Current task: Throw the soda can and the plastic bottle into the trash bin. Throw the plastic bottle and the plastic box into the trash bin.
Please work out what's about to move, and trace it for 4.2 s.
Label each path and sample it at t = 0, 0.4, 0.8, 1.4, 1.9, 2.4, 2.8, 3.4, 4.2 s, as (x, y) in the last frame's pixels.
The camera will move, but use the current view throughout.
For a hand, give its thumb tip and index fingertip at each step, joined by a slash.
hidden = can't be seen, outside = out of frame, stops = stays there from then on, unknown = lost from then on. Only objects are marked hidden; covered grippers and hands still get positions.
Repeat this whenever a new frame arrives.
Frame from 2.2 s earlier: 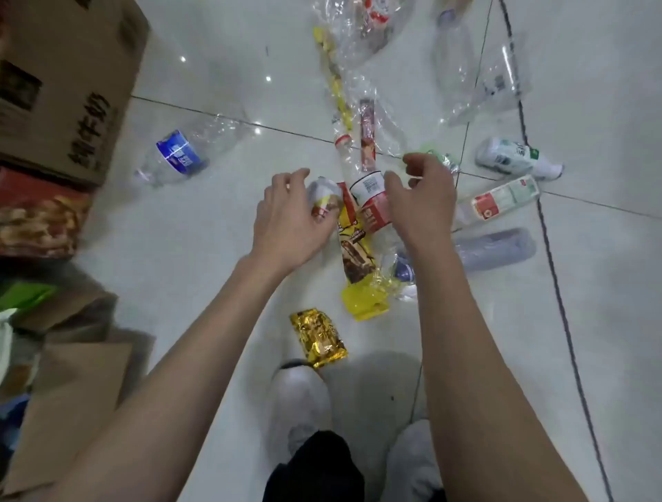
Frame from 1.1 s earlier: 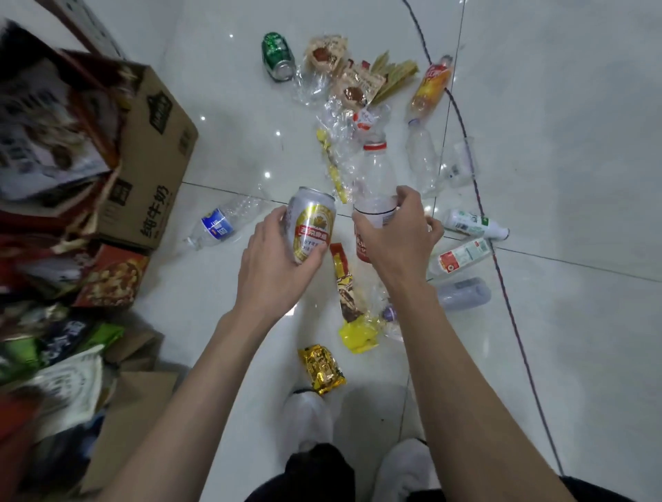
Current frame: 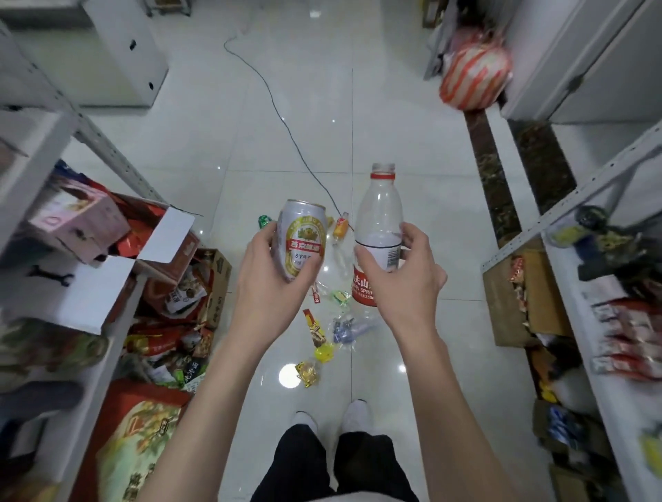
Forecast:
silver and gold drink can: (301, 239) (345, 307) outside outside outside outside outside hidden hidden
clear water bottle with red and white label: (378, 242) (428, 317) outside outside outside outside outside outside outside
left hand: (319, 256)/(279, 221) (364, 338)/(326, 273) outside/(539, 469) outside outside outside outside outside outside
right hand: (359, 247)/(398, 226) (400, 350)/(465, 327) outside unknown

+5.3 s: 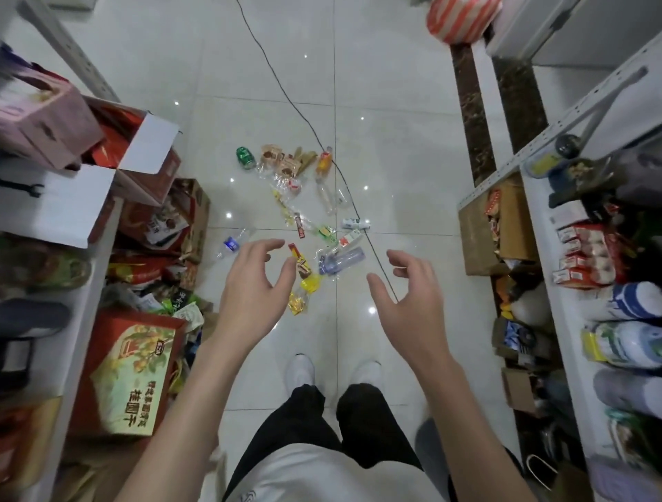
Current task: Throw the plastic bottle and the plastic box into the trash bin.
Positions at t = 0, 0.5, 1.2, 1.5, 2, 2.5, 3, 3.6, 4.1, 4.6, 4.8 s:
tall translucent purple plastic box: (342, 261) (342, 261) (342, 261) (342, 261) (340, 263) (339, 265) (337, 263) (327, 204) (389, 108) (547, 222) (621, 344)
clear uncapped bottle with green and red label: (346, 241) (346, 241) (346, 241) (346, 241) (346, 241) (354, 236) (352, 239) (367, 180) (441, 149) (573, 289) (626, 415)
left hand: (291, 258)/(284, 241) (348, 175)/(340, 167) (339, 216)/(335, 211) (336, 239)/(333, 234) (339, 270)/(333, 258) (332, 272)/(328, 258) (329, 271)/(325, 257) (326, 222)/(310, 208) (392, 144)/(367, 118) (535, 265)/(528, 221) (604, 391)/(619, 351)
right hand: (370, 277)/(384, 253) (398, 192)/(407, 176) (357, 212)/(361, 204) (347, 232)/(349, 224) (340, 244)/(342, 237) (331, 252)/(330, 243) (330, 247)/(328, 238) (354, 174)/(356, 164) (449, 102)/(457, 90) (646, 256)/(656, 249) outside

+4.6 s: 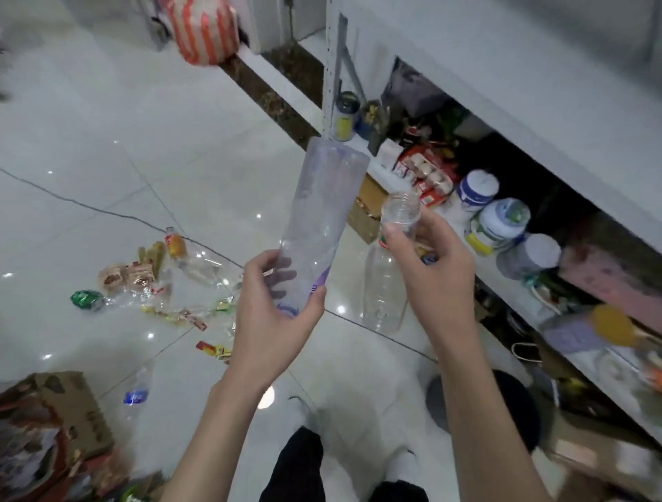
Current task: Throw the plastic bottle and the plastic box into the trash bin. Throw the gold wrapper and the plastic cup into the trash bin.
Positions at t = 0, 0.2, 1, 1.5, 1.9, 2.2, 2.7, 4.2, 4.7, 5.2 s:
tall translucent purple plastic box: (318, 226) (431, 273) (562, 395) (482, 386) (475, 405) (468, 410) stops
clear uncapped bottle with green and red label: (389, 263) (483, 327) (606, 460) (514, 436) (497, 433) (477, 431) stops
left hand: (322, 289)/(285, 253) (464, 351)/(444, 311) outside/(657, 448) (533, 427)/(517, 418) (515, 415)/(504, 397) (541, 408)/(536, 392) (651, 450)/(637, 420) (145, 477)/(132, 465) (192, 419)/(184, 413) (219, 407)/(214, 400)
right hand: (388, 225)/(396, 205) (555, 312)/(557, 289) outside (585, 444)/(598, 448) (564, 444)/(582, 452) (586, 448)/(601, 452) outside (203, 424)/(204, 390) (228, 392)/(224, 375) (237, 400)/(231, 386)

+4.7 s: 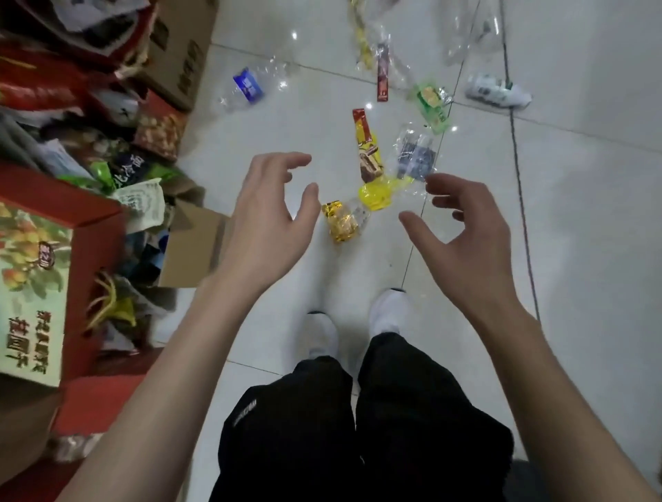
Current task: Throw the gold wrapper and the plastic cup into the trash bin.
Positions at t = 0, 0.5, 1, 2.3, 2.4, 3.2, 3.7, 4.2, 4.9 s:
gold foil wrapper: (340, 221) (340, 221) (338, 219) (335, 105) outside hidden hidden outside hidden
clear plastic cup: (353, 215) (353, 215) (351, 218) (465, 123) (616, 7) hidden hidden outside outside
left hand: (310, 188)/(307, 161) (315, 207)/(316, 193) (328, 212)/(325, 200) (322, 70)/(318, 50) outside unknown
right hand: (404, 218)/(425, 182) (342, 226)/(351, 202) (333, 225)/(347, 202) (462, 91)/(506, 54) outside unknown

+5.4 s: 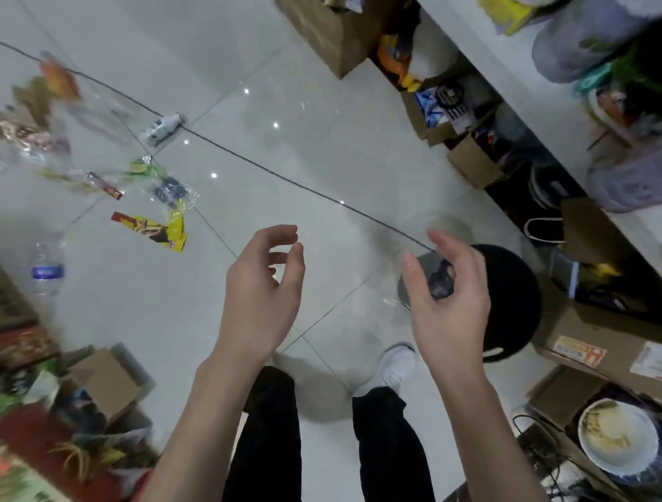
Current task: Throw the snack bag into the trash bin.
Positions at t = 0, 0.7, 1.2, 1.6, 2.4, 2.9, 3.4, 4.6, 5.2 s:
yellow and brown ice cream wrapper: (155, 231) (155, 231) (155, 231) (155, 231) (155, 231) (152, 227) (152, 226) (139, 220) (87, 168)
clear snack bag with dark label: (171, 193) (171, 193) (171, 193) (171, 193) (171, 193) (169, 192) (180, 191) (164, 181) (131, 114)
left hand: (295, 245)/(299, 230) outside outside outside (134, 222)/(121, 225) (157, 221)/(132, 227) (153, 219)/(121, 215) (130, 212)/(107, 204) (67, 153)/(33, 140)
right hand: (410, 253)/(426, 231) outside outside (15, 164)/(19, 143) (146, 196)/(148, 184) (155, 200)/(158, 188) (164, 196)/(173, 175) (155, 185)/(156, 174) (123, 120)/(117, 107)

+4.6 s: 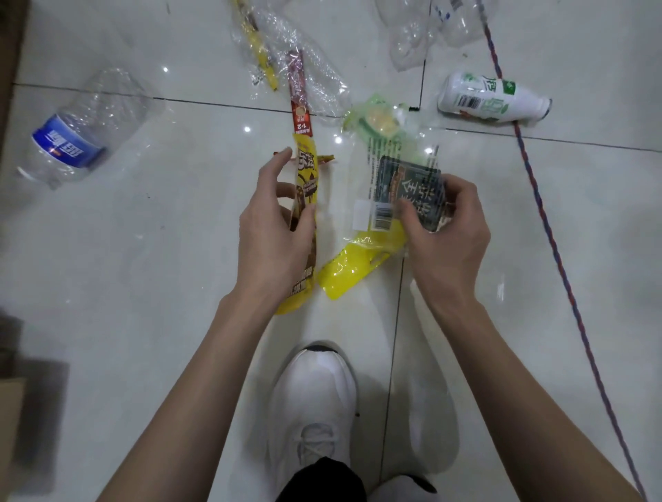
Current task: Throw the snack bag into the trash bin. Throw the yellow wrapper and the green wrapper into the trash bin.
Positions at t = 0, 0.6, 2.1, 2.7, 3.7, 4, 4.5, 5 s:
yellow and brown ice cream wrapper: (304, 223) (399, 36) hidden hidden hidden hidden hidden hidden
clear snack bag with dark label: (398, 186) outside hidden hidden hidden hidden hidden hidden
left hand: (308, 205)/(286, 151) outside unknown
right hand: (405, 202)/(430, 184) outside unknown

